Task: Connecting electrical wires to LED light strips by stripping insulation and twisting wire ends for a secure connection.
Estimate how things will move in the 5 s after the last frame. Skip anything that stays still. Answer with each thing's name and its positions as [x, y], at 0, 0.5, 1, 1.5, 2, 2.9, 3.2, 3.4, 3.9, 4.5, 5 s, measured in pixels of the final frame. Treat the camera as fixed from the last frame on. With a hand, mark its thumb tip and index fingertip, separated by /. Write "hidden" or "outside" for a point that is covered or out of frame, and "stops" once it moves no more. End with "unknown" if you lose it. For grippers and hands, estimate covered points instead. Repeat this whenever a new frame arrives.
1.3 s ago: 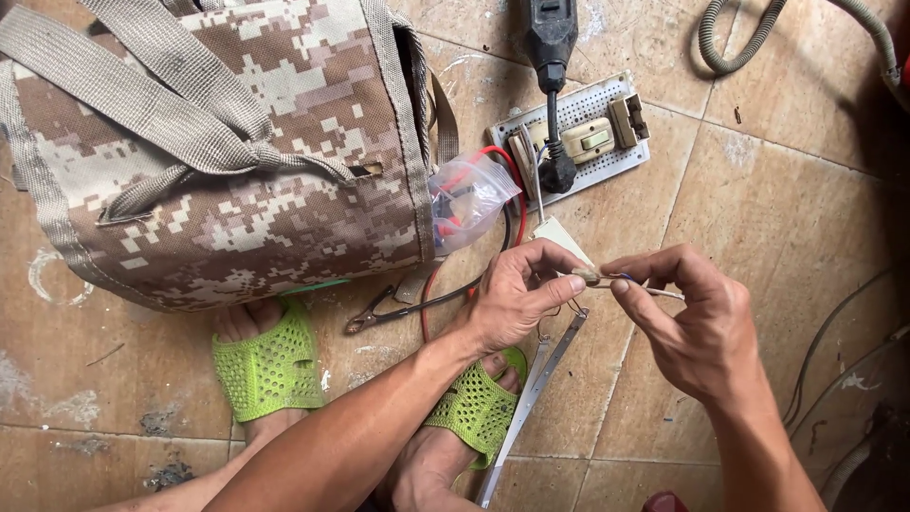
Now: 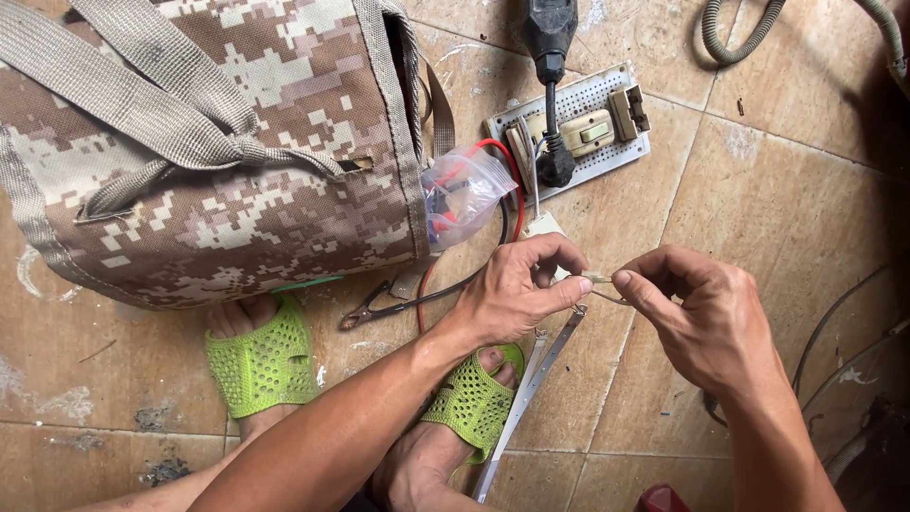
short thin white wire: [617, 299] [616, 301] [613, 299] [615, 297] [619, 296] [615, 294] [614, 292] [613, 291] [609, 283] [630, 283] [631, 280]
left hand: [584, 289]/[580, 279] [582, 293]/[581, 283] [585, 296]/[580, 285] [580, 292]/[577, 283] [583, 288]/[580, 281] [582, 276]/[571, 284] [583, 275]/[573, 284] [582, 269]/[571, 280] [579, 266]/[570, 272] [583, 274]/[578, 258] [579, 259]/[585, 259]
right hand: [618, 283]/[627, 291] [617, 287]/[628, 297] [610, 294]/[623, 297] [613, 297]/[616, 296] [619, 289]/[626, 291] [617, 286]/[612, 287] [614, 285]/[612, 288] [614, 283]/[610, 284] [618, 286]/[615, 262] [613, 275]/[619, 273] [625, 259]/[626, 259]

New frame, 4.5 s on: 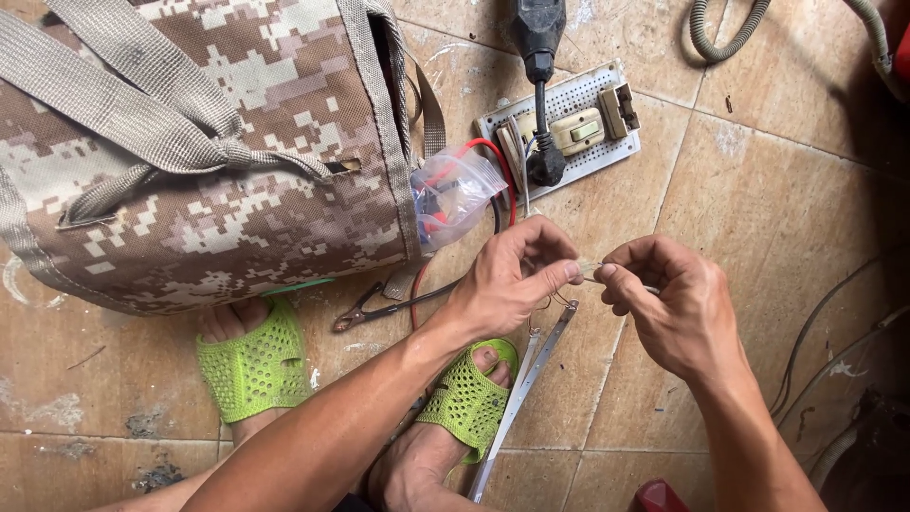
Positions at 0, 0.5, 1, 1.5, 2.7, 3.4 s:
short thin white wire: [623, 283] [624, 280] [621, 283] [617, 282] [615, 287] [669, 319]
left hand: [576, 274]/[571, 259] [572, 260]/[579, 260] [577, 253]/[580, 264] [578, 254]/[581, 262] [577, 262]/[579, 270] [516, 198]/[519, 210]
right hand: [606, 275]/[612, 273] [618, 259]/[619, 259] [611, 262]/[611, 262] [609, 259]/[609, 260] [611, 269]/[607, 272] [665, 311]/[675, 301]

